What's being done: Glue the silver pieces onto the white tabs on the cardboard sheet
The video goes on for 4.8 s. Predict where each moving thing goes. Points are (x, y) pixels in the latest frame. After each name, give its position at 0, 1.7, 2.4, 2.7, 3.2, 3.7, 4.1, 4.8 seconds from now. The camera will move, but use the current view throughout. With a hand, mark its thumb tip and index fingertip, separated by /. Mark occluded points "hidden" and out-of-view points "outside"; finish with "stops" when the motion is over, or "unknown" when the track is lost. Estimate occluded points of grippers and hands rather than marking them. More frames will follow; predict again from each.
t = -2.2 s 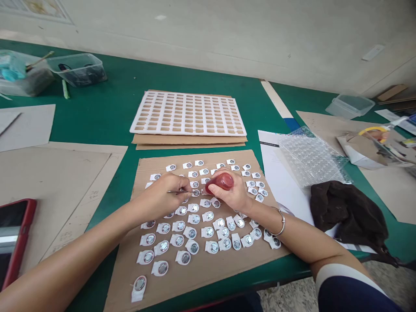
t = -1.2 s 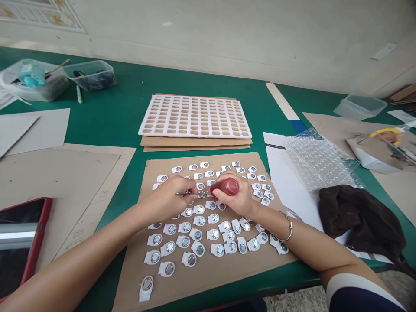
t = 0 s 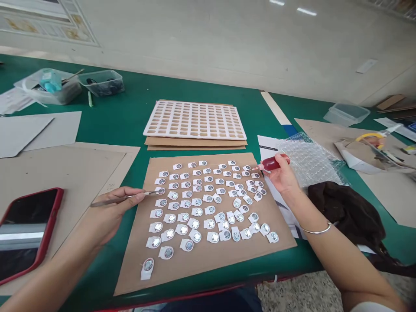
red glue squeeze bottle: (274, 163) (222, 159) (206, 182) (204, 183) (204, 183) (204, 183) (204, 181) (206, 179)
right hand: (266, 157)/(268, 162) (205, 156)/(205, 156) (180, 196)/(186, 187) (179, 197)/(184, 189) (179, 197)/(185, 188) (179, 195)/(185, 189) (178, 195)/(185, 188) (181, 191)/(188, 186)

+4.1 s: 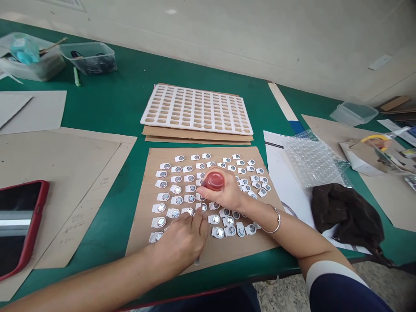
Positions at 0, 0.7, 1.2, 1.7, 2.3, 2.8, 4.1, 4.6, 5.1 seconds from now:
red glue squeeze bottle: (213, 181) (215, 178) (216, 177) (217, 179) (218, 177) (247, 187) (229, 200) (231, 196) (231, 194)
metal tweezers: (196, 237) (198, 237) (198, 234) (195, 232) (186, 216) (195, 192) (190, 192) stops
left hand: (181, 231)/(191, 224) (182, 230)/(191, 223) (181, 230)/(192, 224) (177, 226)/(187, 227) (184, 211)/(184, 220) (186, 199)/(184, 207) stops
right hand: (184, 195)/(191, 187) (187, 190)/(194, 184) (189, 188)/(196, 183) (190, 188)/(196, 183) (190, 188)/(199, 183) (219, 198)/(220, 182) (205, 210)/(207, 195) (206, 205)/(209, 193) (206, 201)/(209, 192)

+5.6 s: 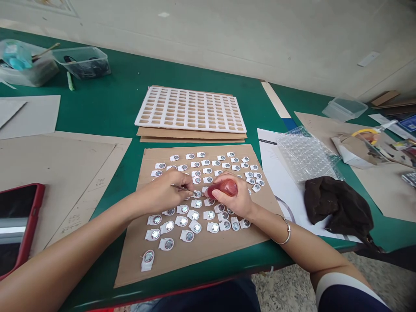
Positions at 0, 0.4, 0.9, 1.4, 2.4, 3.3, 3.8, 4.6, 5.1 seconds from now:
red glue squeeze bottle: (224, 188) (224, 188) (224, 188) (225, 188) (224, 189) (237, 183) (232, 183) (212, 194) (212, 194)
metal tweezers: (183, 188) (183, 188) (183, 188) (183, 189) (183, 188) (179, 232) (181, 233) (190, 246) (190, 246)
left hand: (180, 194)/(177, 202) (180, 194)/(178, 202) (180, 194)/(178, 201) (180, 195)/(178, 202) (180, 194)/(178, 202) (174, 227)/(183, 226) (172, 228)/(181, 231) (174, 243)/(183, 237) (174, 245)/(183, 240)
right hand: (200, 195)/(202, 187) (200, 196)/(202, 188) (200, 195)/(203, 187) (201, 194)/(204, 186) (200, 196)/(203, 186) (219, 181)/(217, 175) (210, 186)/(215, 174) (184, 204)/(190, 197) (184, 203)/(189, 196)

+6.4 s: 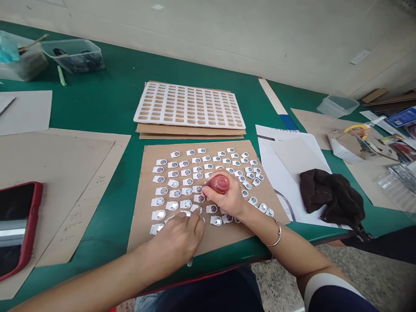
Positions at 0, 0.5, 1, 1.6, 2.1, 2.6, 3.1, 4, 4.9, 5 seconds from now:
red glue squeeze bottle: (218, 185) (220, 186) (221, 190) (244, 181) (269, 175) (264, 173) (227, 192) stops
metal tweezers: (194, 237) (191, 233) (187, 227) (187, 195) (180, 195) (186, 193) (184, 193) (181, 193) stops
left hand: (177, 236)/(187, 229) (171, 230)/(182, 232) (179, 219)/(185, 224) (184, 198)/(185, 204) (181, 198)/(180, 200) (185, 197)/(186, 200) (184, 198)/(184, 201) stops
right hand: (191, 192)/(197, 186) (193, 194)/(199, 186) (193, 198)/(199, 190) (218, 185)/(221, 179) (252, 171)/(245, 169) (242, 173)/(241, 163) (203, 200)/(207, 189) (198, 202)/(202, 191) (201, 198)/(204, 190) (201, 198)/(204, 190)

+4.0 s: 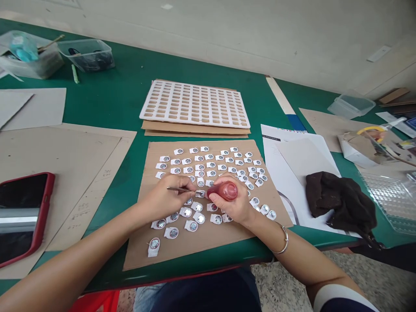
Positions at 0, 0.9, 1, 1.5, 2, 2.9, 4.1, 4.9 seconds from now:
red glue squeeze bottle: (224, 192) (225, 189) (226, 189) (226, 189) (228, 187) (243, 177) (230, 190) (213, 195)
metal tweezers: (182, 190) (181, 191) (181, 191) (181, 191) (181, 191) (179, 190) (180, 238) (189, 251)
left hand: (183, 195)/(183, 199) (182, 195)/(182, 199) (182, 195)/(182, 199) (182, 195)/(182, 200) (182, 195)/(181, 200) (182, 194)/(182, 197) (175, 230)/(182, 236) (171, 247)/(182, 246)
right hand: (198, 199)/(203, 189) (201, 196)/(205, 188) (202, 195)/(205, 188) (202, 195)/(205, 187) (202, 193)/(206, 186) (222, 176)/(222, 173) (202, 197)/(206, 186) (184, 205)/(192, 198)

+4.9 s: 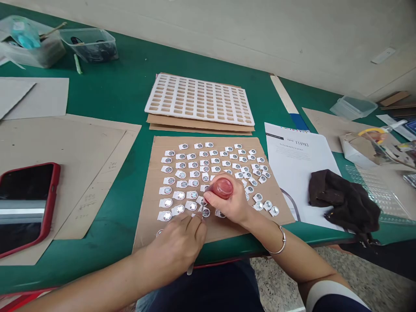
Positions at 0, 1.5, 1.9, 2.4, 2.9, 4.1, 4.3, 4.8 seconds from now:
red glue squeeze bottle: (221, 189) (225, 187) (227, 188) (228, 191) stops
metal tweezers: (196, 243) (193, 239) (189, 219) (185, 202) stops
left hand: (178, 238)/(188, 238) (174, 234)/(186, 238) (183, 214)/(184, 224) (182, 206)/(185, 212) stops

